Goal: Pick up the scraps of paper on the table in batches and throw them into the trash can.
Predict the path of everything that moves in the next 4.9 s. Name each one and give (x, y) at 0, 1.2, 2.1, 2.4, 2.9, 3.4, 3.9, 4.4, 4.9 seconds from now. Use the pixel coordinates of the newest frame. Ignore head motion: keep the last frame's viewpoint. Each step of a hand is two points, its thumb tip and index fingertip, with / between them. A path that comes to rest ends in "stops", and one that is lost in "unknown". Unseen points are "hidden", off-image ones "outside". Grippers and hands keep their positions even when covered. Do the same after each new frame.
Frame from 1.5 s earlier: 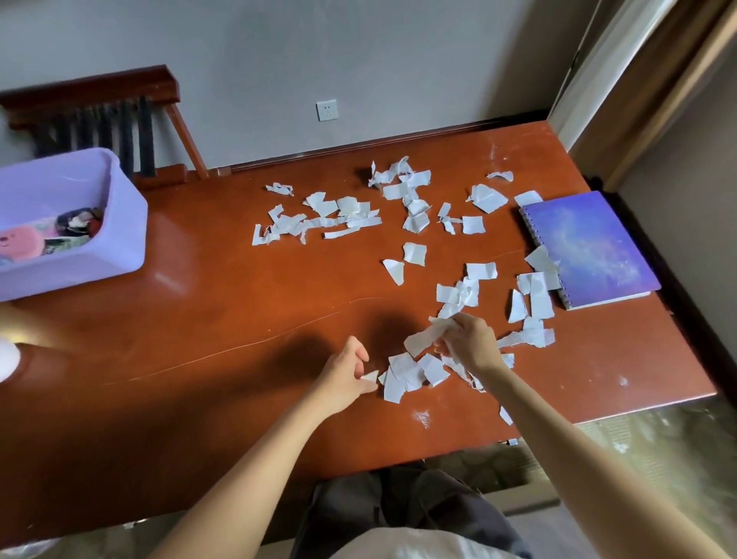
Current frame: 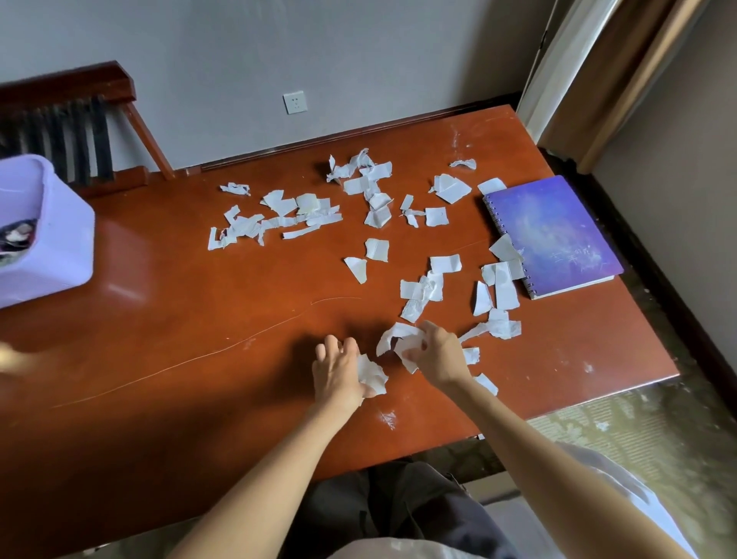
bunch of white paper scraps: (371, 376) (134, 379) outside outside outside outside hidden hidden hidden
bunch of white paper scraps: (402, 343) (216, 338) outside outside outside outside hidden hidden hidden
left hand: (375, 386)/(354, 352) (137, 376)/(136, 377) outside outside outside outside outside outside outside
right hand: (408, 348)/(414, 325) (216, 333)/(227, 337) outside outside outside outside outside outside (7, 304)/outside

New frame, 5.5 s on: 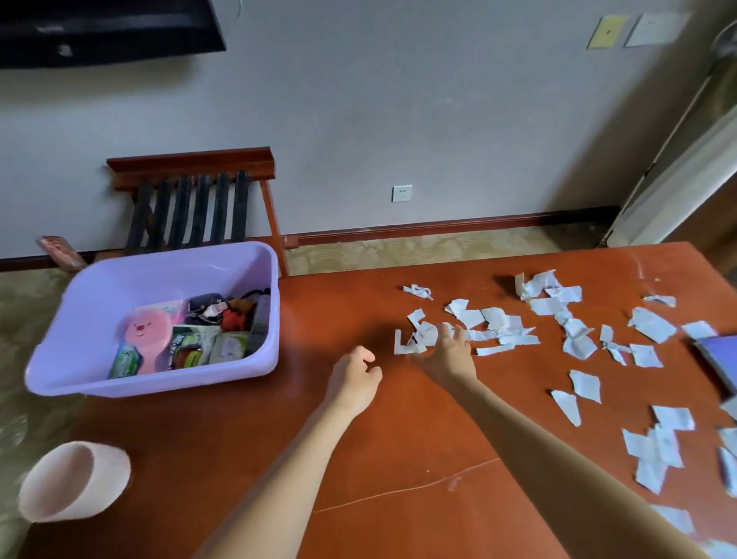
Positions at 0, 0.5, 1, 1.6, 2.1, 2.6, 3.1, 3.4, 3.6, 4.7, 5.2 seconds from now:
bunch of white paper scraps: (464, 312) (464, 312) (464, 312) (464, 312) (466, 313) (458, 315) (423, 366) (424, 365) (424, 364) (426, 310) (409, 322)
bunch of white paper scraps: (423, 334) (419, 341) (487, 354) (490, 348) (495, 323) (497, 322) (480, 354) (473, 354) (477, 348) (475, 332) (464, 340)
left hand: (374, 364)/(372, 355) (376, 352)/(371, 331) (420, 366)/(414, 351) (459, 347)/(458, 350) (481, 321)/(455, 294) (460, 312)/(455, 311) (420, 374)/(404, 357) (433, 368)/(408, 344) (431, 368)/(411, 346) (427, 312)/(417, 272) (411, 323)/(403, 322)
right hand: (408, 352)/(436, 323) (418, 340)/(419, 342) (488, 358)/(490, 335) (500, 359)/(503, 341) (505, 333)/(506, 296) (499, 329)/(505, 311) (482, 375)/(492, 336) (480, 372)/(489, 344) (482, 360)/(490, 340) (483, 338)/(486, 340) (461, 346)/(473, 360)

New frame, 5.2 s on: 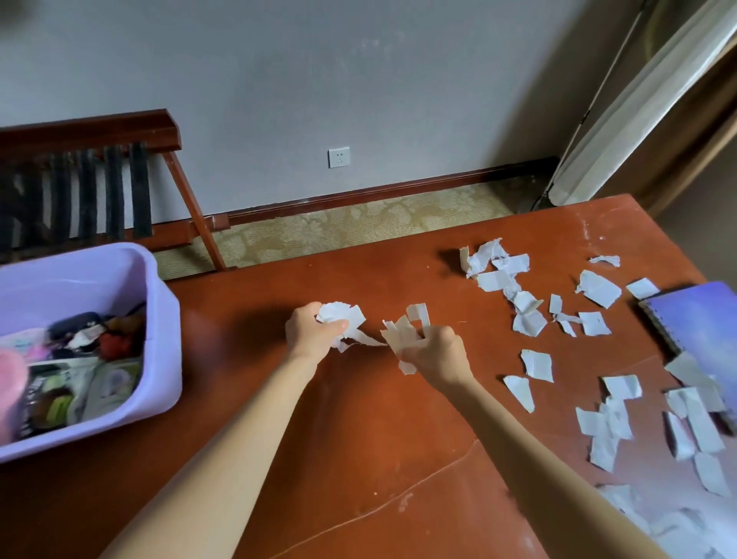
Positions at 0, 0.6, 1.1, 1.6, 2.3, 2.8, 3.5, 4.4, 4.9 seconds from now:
bunch of white paper scraps: (342, 320) outside outside outside outside hidden hidden hidden hidden
bunch of white paper scraps: (405, 335) outside outside outside outside hidden hidden hidden hidden
left hand: (343, 323)/(334, 323) outside outside outside outside outside outside (406, 544)/(413, 520) (521, 503)/(522, 493)
right hand: (401, 345)/(415, 360) outside outside outside outside outside outside outside (612, 512)/(580, 470)

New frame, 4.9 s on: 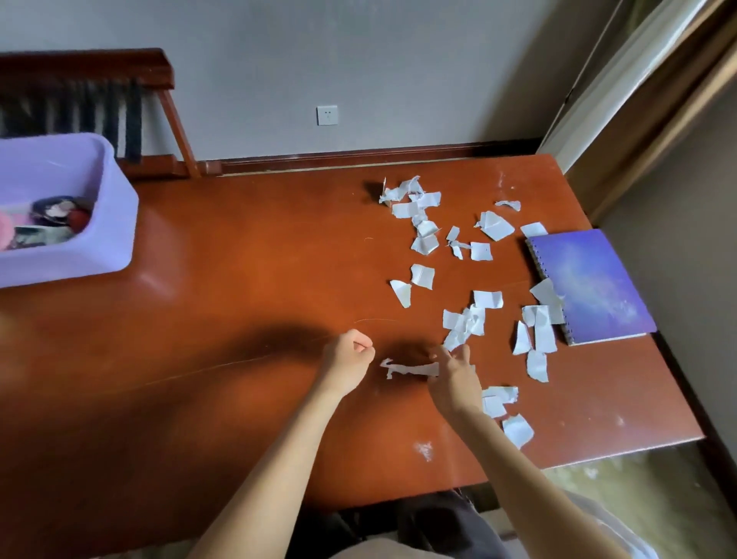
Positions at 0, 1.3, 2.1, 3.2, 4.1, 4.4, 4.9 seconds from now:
bunch of white paper scraps: (464, 324) (464, 324) (464, 325) (431, 313) (410, 300) (389, 295) (257, 292)
bunch of white paper scraps: (415, 369) (543, 388) (556, 355) (535, 314) (505, 298) (488, 294) (328, 288)
left hand: (366, 350)/(373, 347) (454, 386)/(443, 357) (467, 346)/(460, 339) (440, 314)/(429, 301) (411, 297)/(406, 295) (395, 296)/(391, 294) (251, 297)/(250, 294)
right hand: (444, 373)/(433, 348) (524, 411)/(513, 367) (542, 368)/(542, 338) (515, 333)/(521, 314) (496, 320)/(496, 305) (469, 307)/(474, 289) (337, 297)/(341, 283)

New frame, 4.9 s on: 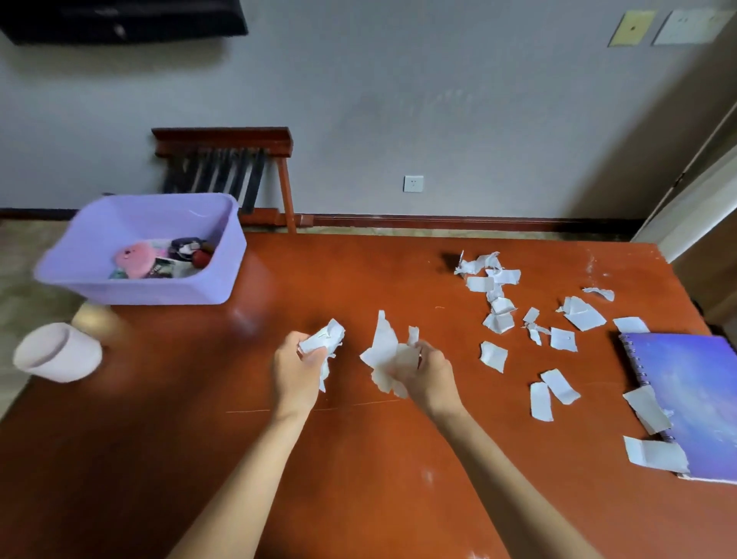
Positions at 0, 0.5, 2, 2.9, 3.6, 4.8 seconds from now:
bunch of white paper scraps: (324, 343) (147, 318) outside hidden hidden hidden
bunch of white paper scraps: (390, 356) (197, 334) (2, 471) hidden hidden hidden
left hand: (318, 349)/(318, 346) (132, 322)/(135, 315) outside outside outside (503, 401)/(502, 390)
right hand: (397, 364)/(404, 350) (203, 343)/(208, 341) (2, 464)/(19, 454) outside outside (607, 465)/(596, 428)

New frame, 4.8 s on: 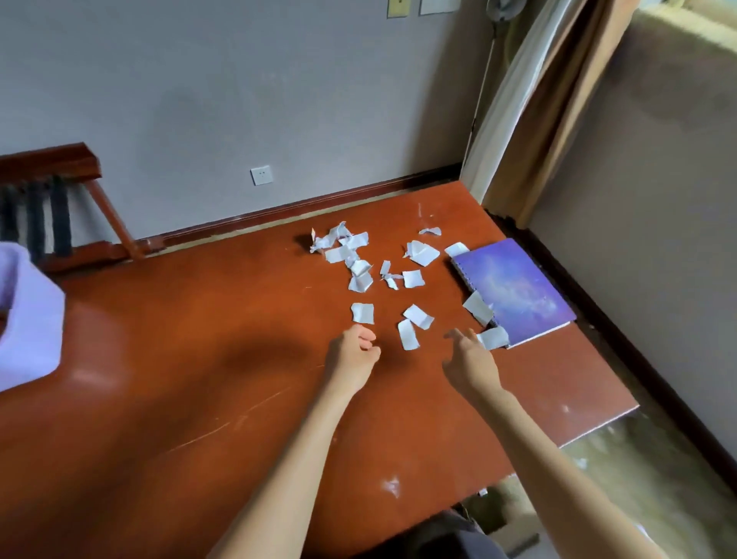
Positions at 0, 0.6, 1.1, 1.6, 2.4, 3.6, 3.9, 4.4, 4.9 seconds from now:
bunch of white paper scraps: (413, 326) (421, 317) (431, 314) (386, 303) (370, 282) (351, 262) (348, 258) (340, 257) (328, 277)
bunch of white paper scraps: (478, 308) (478, 308) (467, 308) (426, 293) (396, 275) (392, 278) (367, 249) (354, 249) (375, 266)
left hand: (375, 346)/(373, 337) (417, 337)/(404, 319) (427, 316)/(421, 317) (383, 308)/(365, 291) (366, 286)/(356, 280) (346, 269)/(338, 269) (344, 262)/(335, 258) (334, 271)/(330, 269) (319, 287)/(313, 281)
right hand: (459, 359)/(448, 335) (498, 330)/(484, 328) (480, 311)/(478, 310) (427, 291)/(429, 277) (401, 273)/(397, 265) (389, 273)/(399, 274) (365, 244)/(372, 249) (359, 246)/(365, 250) (372, 279)/(403, 271)

